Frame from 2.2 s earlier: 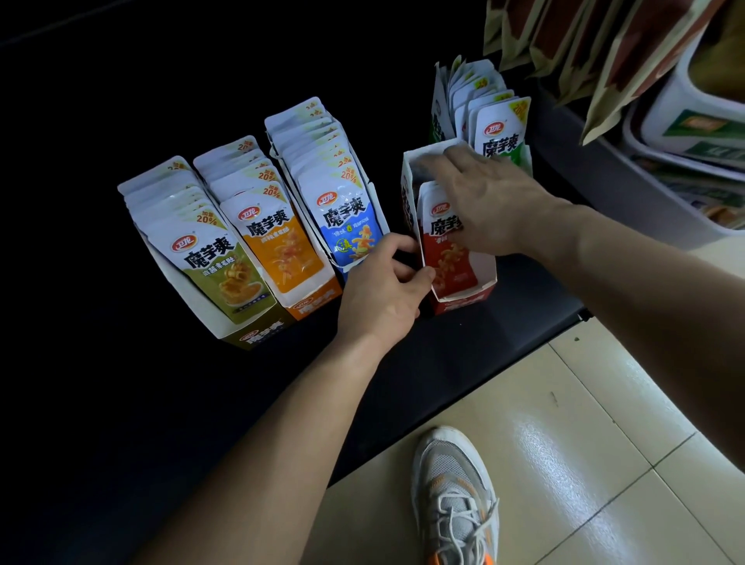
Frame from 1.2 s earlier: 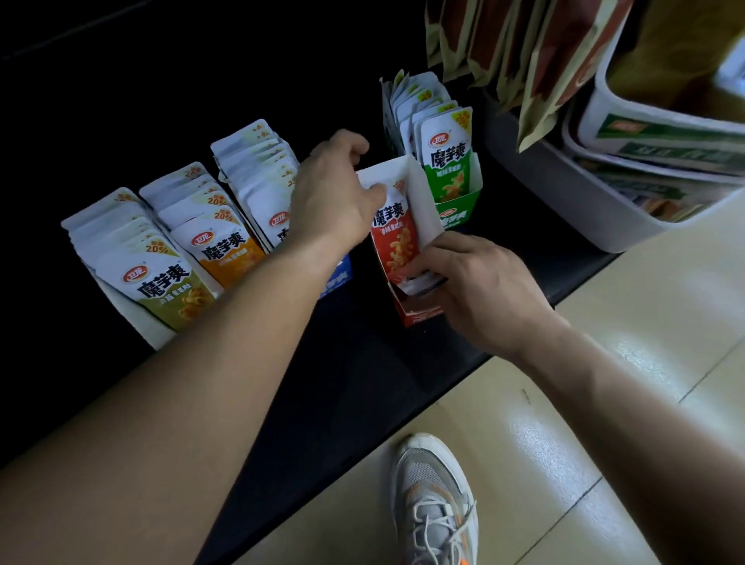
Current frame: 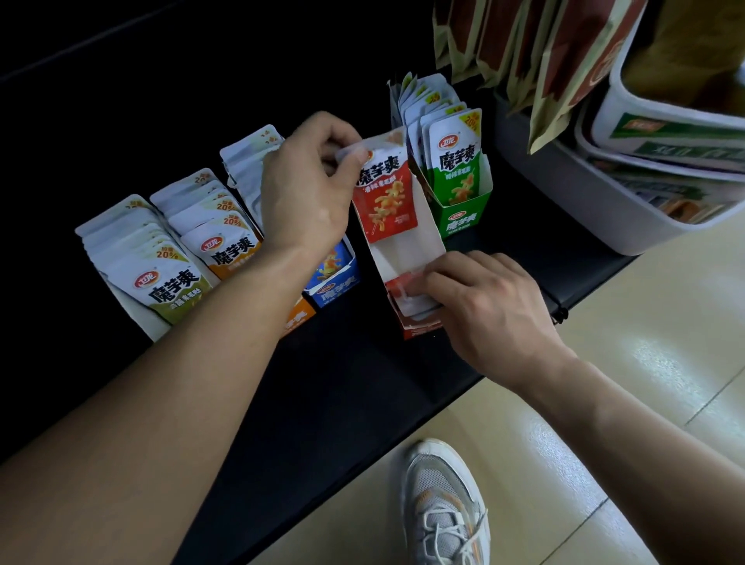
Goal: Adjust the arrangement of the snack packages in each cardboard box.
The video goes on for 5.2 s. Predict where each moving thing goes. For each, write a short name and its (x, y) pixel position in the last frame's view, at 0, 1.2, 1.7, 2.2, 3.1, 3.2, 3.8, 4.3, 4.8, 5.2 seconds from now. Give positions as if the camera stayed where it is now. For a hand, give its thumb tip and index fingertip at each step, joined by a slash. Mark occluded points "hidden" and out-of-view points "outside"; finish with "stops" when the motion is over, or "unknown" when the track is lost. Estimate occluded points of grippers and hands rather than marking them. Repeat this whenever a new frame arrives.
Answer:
red cardboard snack box: (404, 259) (411, 268) (415, 267) (416, 267) (421, 266) (421, 267) (416, 255) (370, 243) (337, 211) (343, 191)
red snack packets: (382, 188) (398, 236) (401, 216) (404, 220) (415, 232) (416, 233) (411, 219) (361, 205) (325, 170) (327, 165)
green cardboard snack box: (453, 192) (453, 192) (453, 192) (453, 192) (453, 192) (453, 192) (453, 192) (453, 192) (453, 192) (419, 186)
bunch of green snack packets: (442, 137) (442, 137) (442, 137) (442, 137) (442, 137) (442, 137) (442, 137) (442, 137) (442, 137) (417, 128)
left hand: (364, 145)/(360, 145) (408, 295)/(380, 252) (409, 298)/(389, 255) (411, 296)/(392, 254) (416, 293)/(394, 252) (418, 292)/(396, 252) (419, 291)/(399, 251) (280, 299)/(282, 287) (198, 348)/(160, 330) (178, 340)/(140, 316)
right hand: (446, 301)/(420, 284) (406, 220)/(377, 200) (415, 187)/(395, 156) (397, 187)/(399, 166) (409, 186)/(398, 163) (412, 187)/(398, 165) (446, 221)/(466, 170) (399, 253)/(392, 196) (351, 209)/(352, 156) (415, 208)/(430, 166)

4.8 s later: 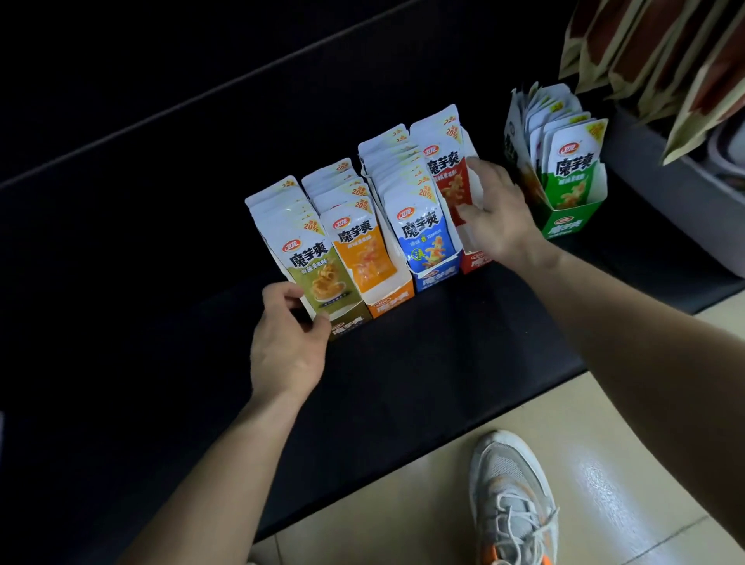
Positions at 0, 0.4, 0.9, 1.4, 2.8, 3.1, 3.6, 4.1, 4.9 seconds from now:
red cardboard snack box: (458, 204) (475, 188) stops
green cardboard snack box: (562, 193) (547, 188) (565, 240) (564, 236) (566, 233) (566, 233) (568, 230) (572, 228) (574, 226)
bunch of green snack packets: (561, 147) (559, 136) (573, 204) (571, 205) (565, 199) (569, 199) (576, 224) (576, 235) (574, 228)
left hand: (324, 309)/(298, 289) (316, 298)/(291, 274) (542, 272)/(518, 239) (556, 268)/(540, 232) (567, 184)/(542, 135) (563, 185)/(560, 143) (589, 197)/(583, 178) (538, 204)/(571, 178) (562, 265)/(548, 222)
right hand: (464, 204)/(471, 156) (532, 208)/(551, 169) (602, 246)/(600, 210) (567, 250)/(594, 197) (568, 275)/(579, 233) (562, 261)/(578, 229) (570, 264)/(590, 211) (572, 278)/(581, 225) (566, 252)/(568, 198)

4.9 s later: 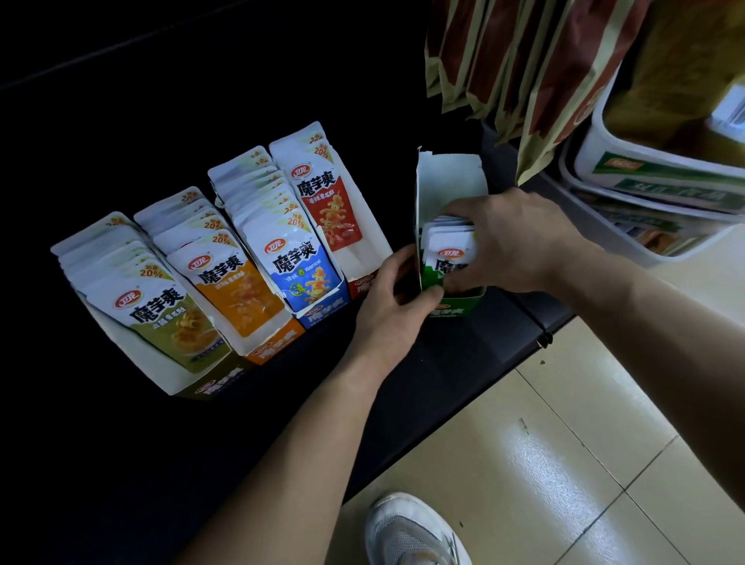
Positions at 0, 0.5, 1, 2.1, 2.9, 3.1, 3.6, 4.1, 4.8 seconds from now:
green cardboard snack box: (452, 247) (453, 249) (442, 256) stops
bunch of green snack packets: (449, 250) (448, 235) (436, 222) (437, 227) (440, 242) (437, 248) (434, 235) stops
left hand: (440, 292)/(424, 246) (435, 291)/(421, 245) (437, 304)/(416, 258) (438, 307)/(419, 262) (448, 310)/(419, 264) (438, 307)/(419, 263) (432, 302)/(417, 262) stops
right hand: (441, 279)/(438, 221) (447, 248)/(439, 168) (451, 243)/(439, 150) (435, 261)/(433, 145) (431, 254)/(420, 182) (427, 268)/(421, 214) (437, 241)/(422, 171) (434, 245)/(421, 157) (439, 254)/(425, 158)

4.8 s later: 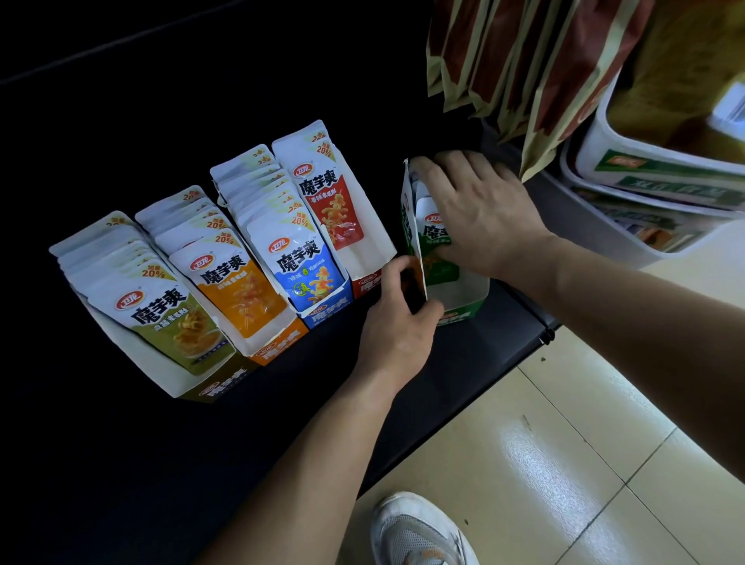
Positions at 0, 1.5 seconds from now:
green cardboard snack box: (446, 256) (390, 212)
bunch of green snack packets: (436, 228) (373, 164)
left hand: (436, 303)/(421, 263) (176, 332)/(84, 312)
right hand: (442, 252)/(429, 157) (371, 253)/(387, 170)

